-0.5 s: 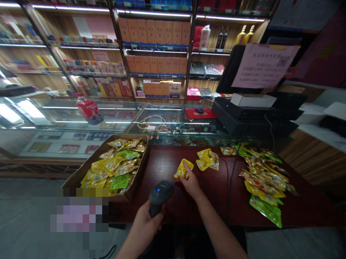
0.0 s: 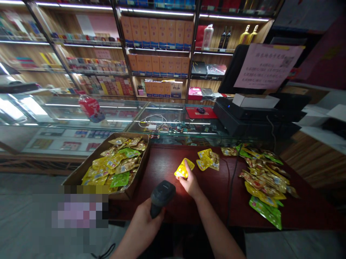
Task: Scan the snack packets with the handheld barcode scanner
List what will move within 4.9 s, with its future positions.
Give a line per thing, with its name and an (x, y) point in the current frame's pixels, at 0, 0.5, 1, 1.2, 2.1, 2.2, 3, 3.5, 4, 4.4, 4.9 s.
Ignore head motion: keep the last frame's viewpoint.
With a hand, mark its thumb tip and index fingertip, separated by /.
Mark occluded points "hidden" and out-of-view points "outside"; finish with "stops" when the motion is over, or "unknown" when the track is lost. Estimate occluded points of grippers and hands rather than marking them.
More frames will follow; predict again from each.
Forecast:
black handheld barcode scanner: (162, 195) (166, 190) (165, 191) (166, 193) (163, 198) (162, 205) (157, 207) (156, 212) (158, 199) (160, 199) (163, 195)
yellow snack packet: (184, 169) (184, 169) (184, 170) (183, 170) (182, 170) (182, 170) (181, 171) (186, 176) (193, 181) (182, 181) (184, 181)
left hand: (163, 211)/(162, 212) (169, 205)/(169, 198) (172, 203)/(169, 195) (172, 205)/(170, 196) (171, 213)/(166, 212) (167, 219)/(165, 222) (160, 222)/(160, 224) (159, 228)/(159, 230) (158, 214)/(161, 211) (159, 219)/(166, 208) (166, 210)/(166, 211)
right hand: (179, 177)/(185, 160) (179, 178)/(184, 161) (179, 178)/(183, 161) (179, 179)/(183, 161) (179, 180)/(180, 162) (179, 180)/(180, 162) (178, 180)/(178, 162) (185, 180)/(183, 167) (195, 184)/(188, 172) (182, 174)/(178, 173) (189, 172)/(184, 171)

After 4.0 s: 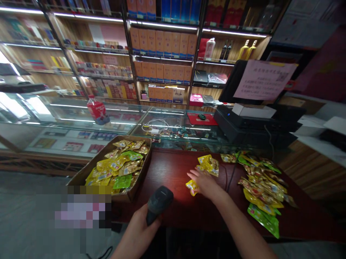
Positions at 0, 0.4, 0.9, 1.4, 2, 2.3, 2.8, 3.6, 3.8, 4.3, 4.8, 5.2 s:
black handheld barcode scanner: (159, 201) (162, 202) (164, 198) (170, 192) (172, 195) (173, 193) (175, 192) (176, 191) (176, 192) (166, 196) (159, 198) (161, 196)
yellow snack packet: (193, 186) (182, 185) (185, 186) (184, 181) (186, 187) (185, 182) (185, 179) (186, 180) (185, 180) (186, 183) (116, 173) (116, 173)
left hand: (160, 217)/(162, 214) (161, 222)/(167, 211) (167, 213)/(167, 214) (171, 208)/(173, 207) (175, 209)/(176, 208) (175, 208)/(176, 207) (176, 206)/(179, 206) (177, 204)/(179, 202) (177, 206)/(180, 196) (170, 207)/(169, 202) (164, 205)/(162, 203) (165, 203)/(162, 205)
right hand: (195, 189)/(188, 177) (182, 178)/(179, 178) (189, 177)/(185, 176) (182, 180)/(184, 172) (188, 178)/(185, 175) (190, 176)/(187, 171) (192, 176)/(189, 169) (191, 176)/(186, 171) (191, 176)/(186, 171) (192, 173)/(189, 168) (150, 155)/(150, 148) (206, 172)/(210, 166)

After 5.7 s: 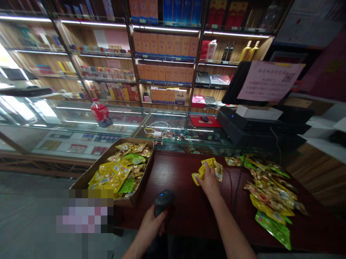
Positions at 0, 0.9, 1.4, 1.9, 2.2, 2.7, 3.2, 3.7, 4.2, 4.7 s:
black handheld barcode scanner: (163, 201) (172, 204) (175, 203) (169, 200) (164, 199) (166, 200) (167, 204) (168, 206) (160, 203) (160, 200)
yellow snack packet: (199, 176) (189, 183) (189, 183) (190, 177) (140, 167) hidden hidden hidden hidden hidden
yellow snack packet: (209, 163) (209, 163) (209, 163) (209, 163) (209, 163) (207, 165) (187, 182) (184, 183) (136, 154) (133, 148)
left hand: (169, 208)/(166, 211) (168, 219)/(173, 215) (171, 219)/(177, 216) (173, 208)/(171, 212) (171, 204)/(167, 211) (171, 206)/(168, 213) (168, 217)/(170, 217) (167, 220)/(170, 219) (165, 207)/(161, 215) (166, 208)/(162, 216)
right hand: (198, 176)/(205, 162) (197, 183)/(195, 168) (196, 183)/(194, 169) (195, 177)/(195, 166) (150, 166)/(149, 151) (208, 163)/(203, 159) (191, 184)/(182, 176) (189, 184)/(179, 174) (140, 155)/(141, 146) (218, 167)/(222, 162)

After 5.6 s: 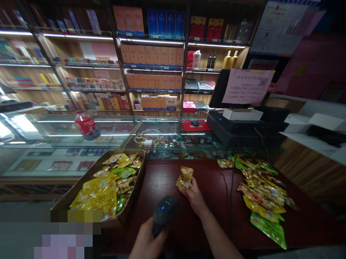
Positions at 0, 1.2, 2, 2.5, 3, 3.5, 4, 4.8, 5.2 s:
black handheld barcode scanner: (164, 212) (154, 211) hidden hidden (154, 213) (157, 217) (160, 218) (154, 213) (154, 213)
gold-brown snack packet: (185, 178) (149, 171) hidden hidden hidden hidden hidden hidden hidden
gold-brown snack packet: (225, 163) (225, 163) (224, 163) (206, 172) (185, 177) (179, 185) (178, 185) (166, 180) (100, 172)
yellow snack packet: hidden hidden hidden (223, 163) (207, 168) stops
green snack packet: hidden hidden hidden (217, 164) (202, 177) stops
left hand: (170, 225)/(167, 228) (161, 217)/(159, 225) unknown
right hand: (184, 188)/(188, 175) (153, 172)/(153, 167) (233, 162)/(239, 158) (209, 169)/(212, 168) (191, 174)/(193, 172) (182, 180)/(184, 178) (181, 180)/(183, 177) (172, 173)/(174, 172) (139, 160)/(140, 153)

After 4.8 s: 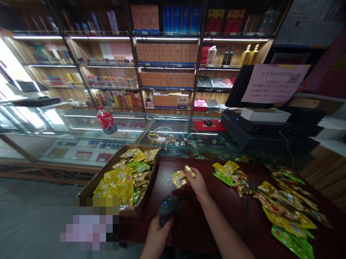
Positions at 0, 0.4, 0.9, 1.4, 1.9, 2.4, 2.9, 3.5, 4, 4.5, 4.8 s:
black handheld barcode scanner: (168, 207) (168, 208) (169, 208) (169, 208) (173, 210) (172, 208) (168, 209) (170, 208) (172, 208) (181, 208) (183, 210)
gold-brown snack packet: (182, 177) (123, 163) (123, 163) (123, 163) (123, 163) (123, 163) hidden hidden hidden hidden hidden
yellow snack packet: (222, 169) (222, 169) (215, 171) (206, 170) (197, 177) (193, 178) (137, 154) stops
green snack packet: (224, 178) (224, 178) (224, 178) (224, 178) (224, 178) (224, 178) (224, 178) (211, 191) (207, 189) (210, 193) (209, 190)
left hand: (174, 214)/(172, 221) (175, 216)/(171, 222) (175, 217)/(171, 223) (176, 216)/(172, 223) (180, 221)/(176, 226) (178, 217)/(174, 223) (174, 216)/(171, 221) (175, 217)/(173, 224) (180, 219)/(176, 228) (190, 221)/(183, 229) (191, 223)/(185, 229)
right hand: (186, 171)/(188, 170) (154, 155)/(155, 149) (218, 170)/(215, 169) (207, 168)/(204, 169) (200, 175)/(199, 177) (193, 176)/(194, 176) (150, 151)/(151, 151) (209, 188)/(208, 181) (202, 183)/(200, 180) (204, 181)/(206, 186) (203, 182)/(204, 177)

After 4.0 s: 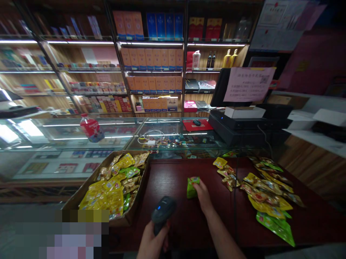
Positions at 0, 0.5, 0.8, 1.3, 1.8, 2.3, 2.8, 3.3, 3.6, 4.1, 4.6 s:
black handheld barcode scanner: (163, 212) (172, 210) (174, 212) (175, 214) (175, 213) (173, 211) (174, 209) (175, 205) (176, 205) (172, 208) (164, 213)
green snack packet: (192, 187) (194, 191) (194, 188) (194, 194) (192, 187) (189, 186) (188, 187) (188, 185) (188, 185) (188, 187) (162, 179)
left hand: (171, 221)/(168, 232) (180, 221)/(174, 230) (182, 223)/(177, 230) (183, 226)/(178, 232) (183, 225)/(178, 234) (181, 223)/(178, 231) (181, 218)/(178, 227) (181, 216)/(179, 223) (182, 215)/(179, 225) (179, 221)/(176, 228) (170, 222)/(169, 225)
right hand: (193, 183)/(190, 180) (194, 180)/(197, 185) (193, 181)/(194, 177) (194, 181)/(190, 180) (192, 183)/(196, 172) (188, 187)/(195, 171) (187, 188)/(193, 171) (186, 188)/(193, 171) (186, 188)/(192, 172) (186, 188)/(192, 172) (163, 177)/(169, 165)

